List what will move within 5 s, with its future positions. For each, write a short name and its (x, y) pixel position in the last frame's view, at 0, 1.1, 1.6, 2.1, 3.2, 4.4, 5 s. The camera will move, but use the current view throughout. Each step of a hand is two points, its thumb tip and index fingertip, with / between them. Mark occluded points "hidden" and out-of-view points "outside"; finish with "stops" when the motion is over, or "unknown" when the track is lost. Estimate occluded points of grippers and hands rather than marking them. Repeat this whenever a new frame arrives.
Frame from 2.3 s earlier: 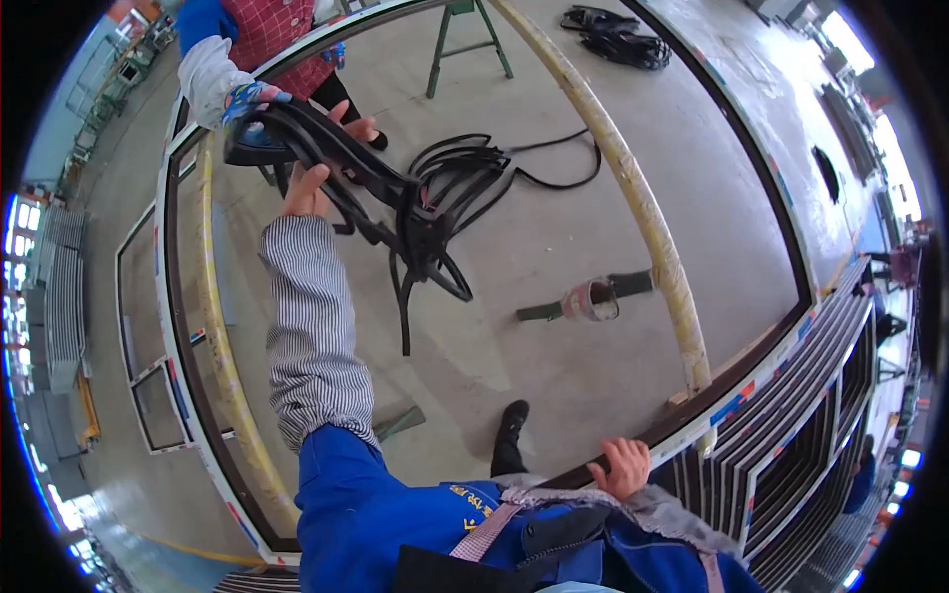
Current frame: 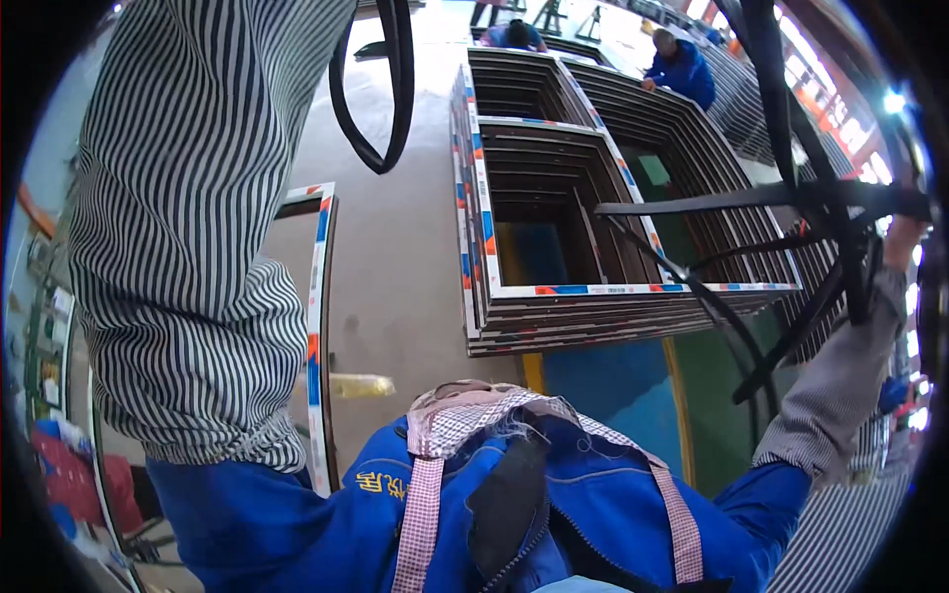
bundle of black rubber gaskets: (823, 200) hidden hidden (655, 91) (521, 152) (383, 170) (372, 156)

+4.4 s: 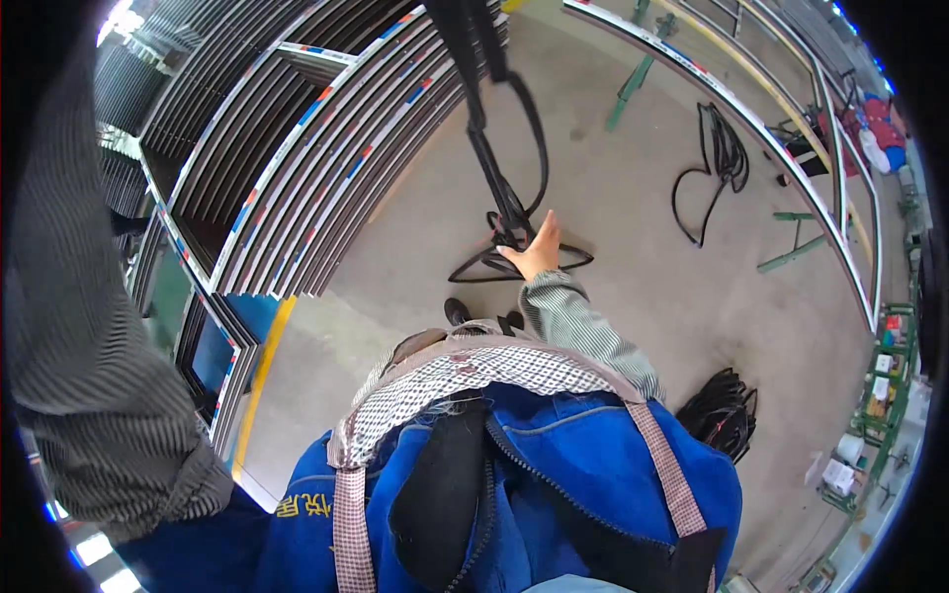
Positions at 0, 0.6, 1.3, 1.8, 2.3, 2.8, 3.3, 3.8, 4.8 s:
bundle of black rubber gaskets: (507, 208) (511, 254) stops
black rubber gasket loop: hidden (547, 21) (236, 123) (169, 69) (215, 55) (204, 79) (175, 103) (173, 108) (154, 133)
right hand: (500, 249)/(553, 211) (576, 23)/(583, 25) outside outside outside (191, 19)/(185, 25) (264, 29)/(258, 38) (269, 40)/(255, 48) (154, 123)/(148, 129)

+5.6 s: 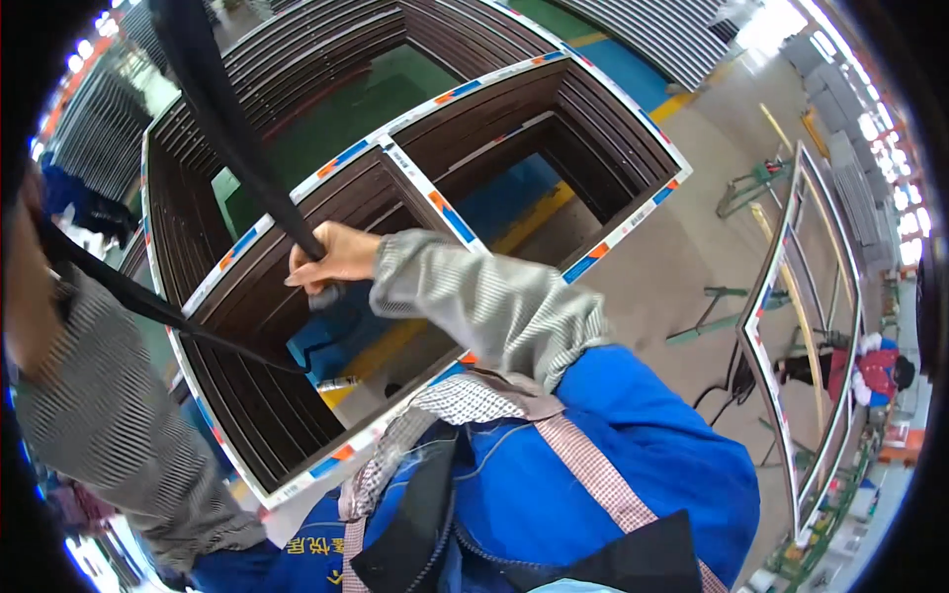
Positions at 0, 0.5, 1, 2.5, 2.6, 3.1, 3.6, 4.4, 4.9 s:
black rubber gasket loop: (259, 185) (561, 223) (678, 129) (480, 123) (480, 122) (453, 125) stops
right hand: (292, 261)/(302, 264) (731, 50)/(719, 36) unknown

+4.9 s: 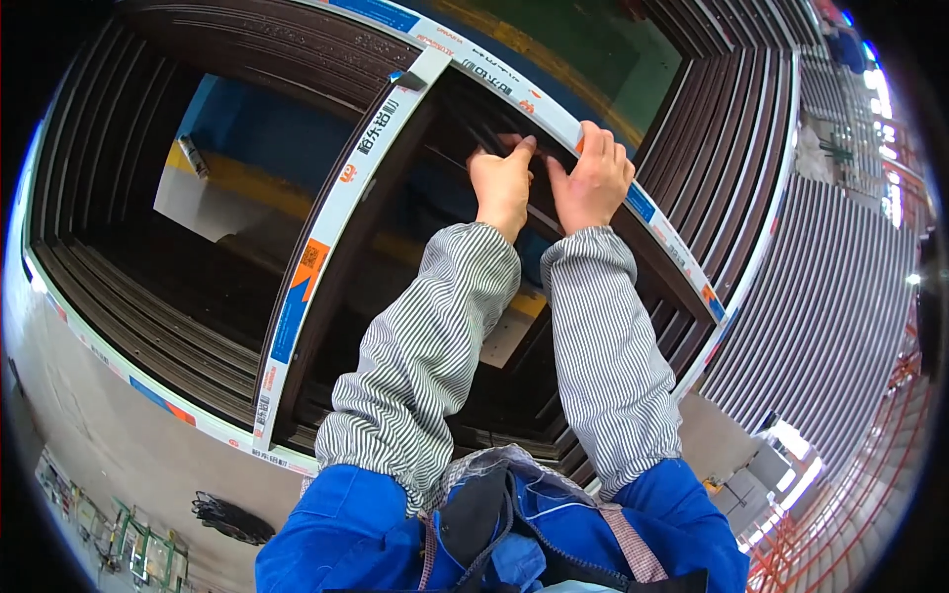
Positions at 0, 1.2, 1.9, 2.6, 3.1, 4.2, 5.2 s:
black rubber gasket loop: (540, 154) (543, 152) (482, 114) (455, 113) (459, 107) (320, 361) (324, 434)
left hand: (535, 136)/(524, 139) (537, 136)/(530, 141) (463, 129)/(438, 108) (452, 139)/(434, 116) (431, 110)/(440, 129) (361, 349)/(366, 344) (302, 368)/(333, 359)
right hand: (555, 157)/(584, 125) (556, 156)/(588, 124) (530, 124)/(561, 97) (476, 92)/(502, 57) (471, 84)/(501, 55) (362, 328)/(347, 318) (363, 443)/(354, 430)

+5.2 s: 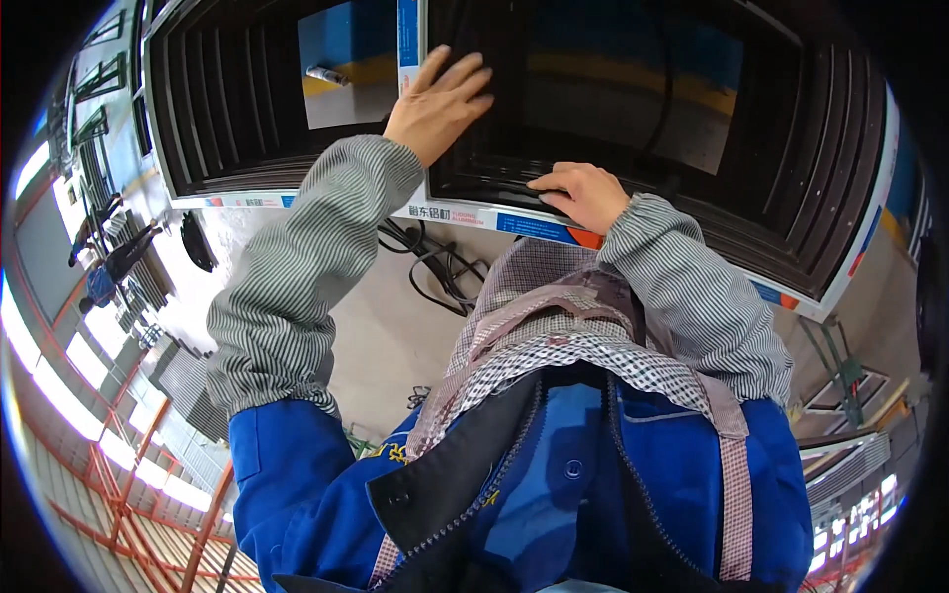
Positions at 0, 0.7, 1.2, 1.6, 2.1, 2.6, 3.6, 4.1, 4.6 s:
black rubber gasket loop: (497, 185) (515, 199) (558, 202) (567, 205) (690, 203) (790, 225) (845, 269) (808, 269) (809, 254)
left hand: (454, 107)/(484, 87) (472, 190)/(475, 185) (487, 230)/(491, 197) (531, 232)/(524, 188) (679, 180)/(657, 151) (752, 214)/(742, 199) (814, 313)/(821, 303) (790, 279)/(789, 273) (784, 282)/(785, 282)
right hand: (549, 196)/(537, 186) (541, 198)/(545, 196) (515, 231)/(515, 203) (615, 201)/(627, 183) (749, 197)/(724, 201) (842, 207)/(832, 193) (867, 163)/(858, 156) (828, 168)/(824, 150) (828, 200)/(831, 190)

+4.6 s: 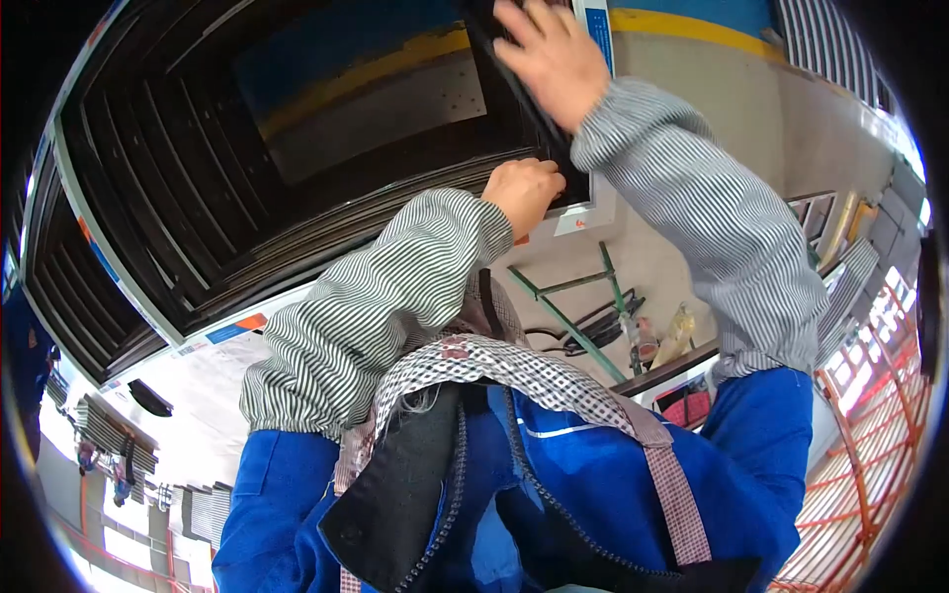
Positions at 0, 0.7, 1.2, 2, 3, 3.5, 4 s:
black rubber gasket loop: (552, 148) (538, 180) (533, 190) (524, 206) (505, 213) (387, 242) (365, 250)
left hand: (549, 199)/(554, 196) (512, 202)/(506, 197) (505, 207)/(504, 201) (509, 248)/(510, 203) (482, 249)/(497, 216) (331, 251)/(332, 244) (331, 259)/(333, 251)
right hand: (526, 68)/(522, 53) (560, 203)/(556, 196) (558, 201)/(556, 198) (539, 247)/(526, 198) (533, 232)/(514, 212) (441, 227)/(434, 206) (395, 237)/(396, 230)

